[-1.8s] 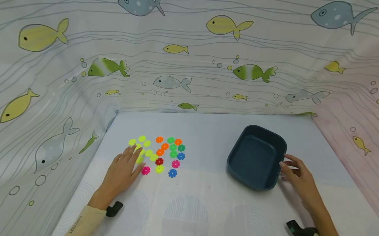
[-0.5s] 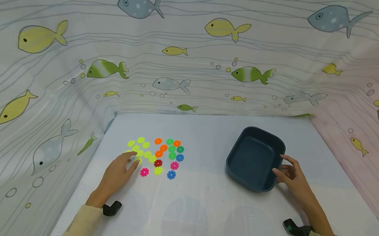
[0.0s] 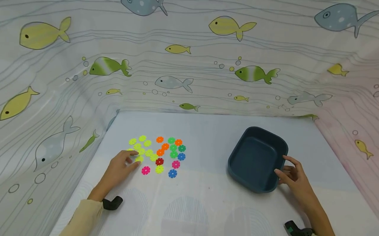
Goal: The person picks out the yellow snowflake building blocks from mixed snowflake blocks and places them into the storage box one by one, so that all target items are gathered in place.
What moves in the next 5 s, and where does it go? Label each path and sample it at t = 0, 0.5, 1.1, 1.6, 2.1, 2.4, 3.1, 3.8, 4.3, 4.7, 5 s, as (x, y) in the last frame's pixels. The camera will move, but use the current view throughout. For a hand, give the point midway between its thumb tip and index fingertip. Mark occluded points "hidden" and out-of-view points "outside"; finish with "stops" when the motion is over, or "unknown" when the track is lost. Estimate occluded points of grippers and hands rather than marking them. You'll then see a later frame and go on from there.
yellow snowflake block: (139, 159) (139, 159) (138, 158) (140, 157) (148, 152) (156, 149) (187, 142) (222, 143) (242, 143) (260, 143) (269, 144)
left hand: (134, 159) (135, 160) (135, 160) (135, 158) (143, 153) (153, 149) (183, 142) (220, 144) (240, 144) (259, 143) (267, 144)

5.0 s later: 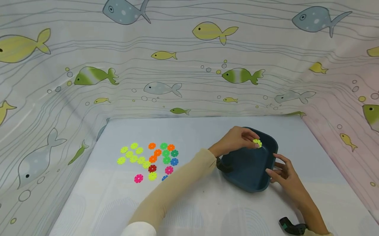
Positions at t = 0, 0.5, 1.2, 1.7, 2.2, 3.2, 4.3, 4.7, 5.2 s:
yellow snowflake block: (257, 143) (261, 144) (261, 149) (264, 151) stops
left hand: (256, 144) (261, 144) (260, 149) (263, 151) (263, 150) (263, 144) (233, 147) (219, 145) (204, 149)

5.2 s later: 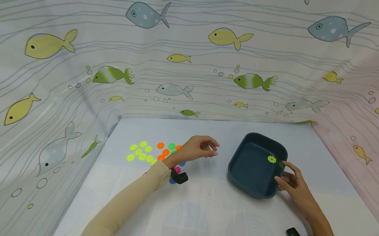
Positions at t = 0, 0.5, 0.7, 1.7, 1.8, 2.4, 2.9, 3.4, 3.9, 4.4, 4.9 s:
left hand: (214, 151) (199, 154) (194, 155) (163, 154) (160, 154) (143, 150) (135, 147) (131, 146) stops

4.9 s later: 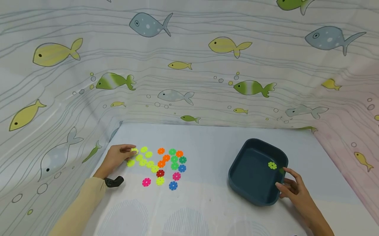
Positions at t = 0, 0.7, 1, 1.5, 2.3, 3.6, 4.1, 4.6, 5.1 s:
yellow snowflake block: (134, 151) (143, 150) (147, 149) (153, 149) (164, 150) (188, 151) (201, 150) (216, 152) (231, 154)
left hand: (131, 150) (140, 150) (144, 149) (150, 149) (162, 151) (185, 152) (199, 152) (214, 154) (229, 156)

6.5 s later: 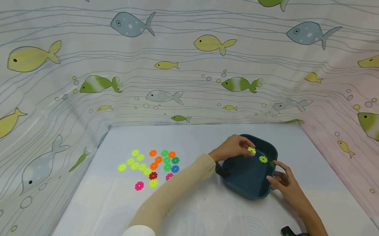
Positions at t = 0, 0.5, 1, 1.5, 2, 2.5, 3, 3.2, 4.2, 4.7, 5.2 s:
left hand: (252, 152) (258, 151) (255, 151) (253, 153) (253, 153) (257, 153) (258, 149) (257, 147) (234, 150) (218, 157) (196, 158)

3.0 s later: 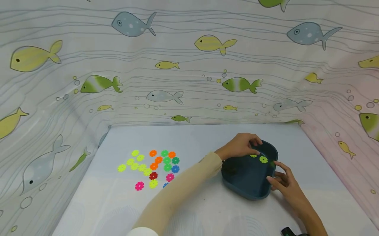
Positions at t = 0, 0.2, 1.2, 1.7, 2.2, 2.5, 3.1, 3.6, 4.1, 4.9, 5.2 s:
left hand: (258, 149) (257, 147) (234, 150) (218, 157) (196, 158) (186, 160) (164, 161) (145, 161) (129, 164) (119, 168) (118, 169)

